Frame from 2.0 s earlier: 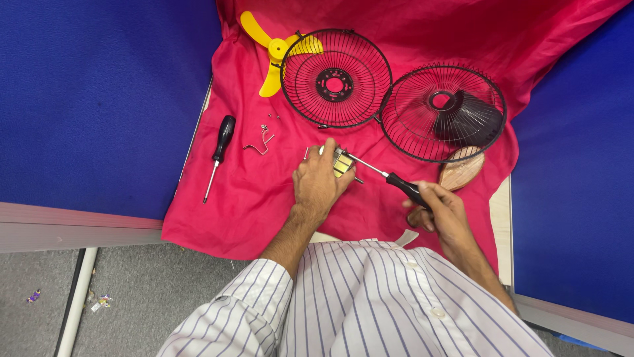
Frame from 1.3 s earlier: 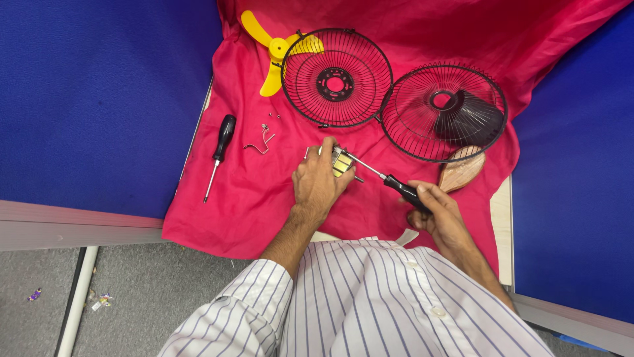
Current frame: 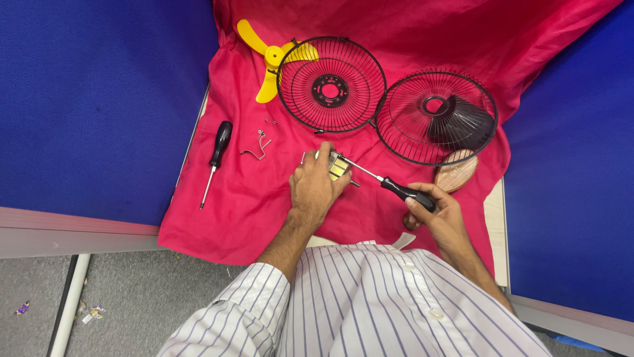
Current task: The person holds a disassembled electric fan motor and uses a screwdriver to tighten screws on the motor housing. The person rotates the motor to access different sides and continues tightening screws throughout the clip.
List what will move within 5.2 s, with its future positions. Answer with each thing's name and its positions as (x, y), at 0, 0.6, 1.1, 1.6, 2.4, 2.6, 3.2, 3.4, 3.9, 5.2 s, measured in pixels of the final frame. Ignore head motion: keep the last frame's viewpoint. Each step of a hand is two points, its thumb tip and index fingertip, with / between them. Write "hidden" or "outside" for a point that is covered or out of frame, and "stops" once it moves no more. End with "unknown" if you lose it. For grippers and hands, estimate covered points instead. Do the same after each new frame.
left hand: (350, 175)/(329, 149) (349, 173)/(328, 149) (347, 175)/(328, 150) (346, 176)/(327, 149) (345, 175)/(327, 148) (344, 176)/(325, 147) (340, 177)/(322, 149) (341, 178)/(323, 149) (344, 180)/(333, 150) (337, 185)/(312, 143)
right hand: (408, 202)/(408, 189) (408, 196)/(397, 196) (395, 197)/(387, 181) (400, 183)/(385, 184) (385, 197)/(384, 178) (387, 193)/(386, 175) (383, 193)/(381, 183) (385, 191)/(378, 189) (391, 196)/(385, 190) (384, 190)/(373, 202)

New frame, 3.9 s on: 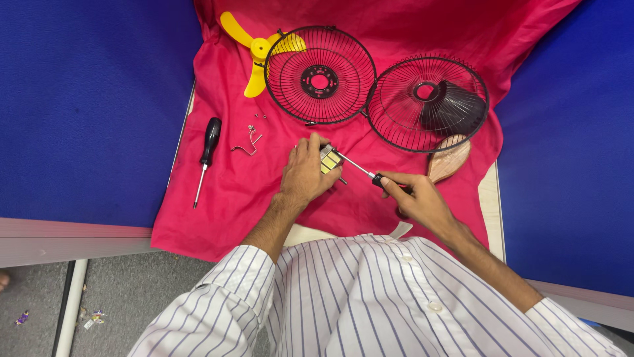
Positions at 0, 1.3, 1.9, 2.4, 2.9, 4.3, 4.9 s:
black-handled screwdriver: (375, 178) (374, 180) (370, 187) (368, 183) (368, 182) (373, 176) (382, 165)
left hand: (337, 171)/(324, 142) (330, 176)/(302, 135) (331, 164)/(309, 143) (331, 163)/(309, 144) (332, 163)/(309, 143) (333, 161)/(313, 143) (338, 156)/(316, 142)
right hand: (385, 184)/(379, 178) (377, 179)/(367, 192) (370, 197)/(368, 198) (369, 194)/(370, 192) (378, 197)/(374, 179) (390, 199)/(389, 178) (415, 167)/(415, 159)

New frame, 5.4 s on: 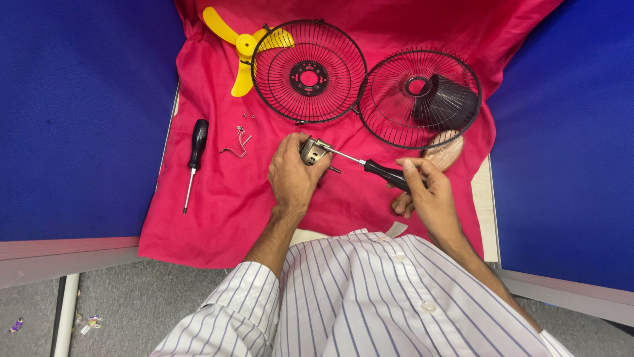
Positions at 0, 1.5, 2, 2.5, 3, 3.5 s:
right hand: (405, 168)/(398, 164) (396, 172)/(392, 159) (404, 158)/(393, 174) (402, 172)/(395, 168) (392, 180)/(392, 160) (393, 177)/(392, 162)

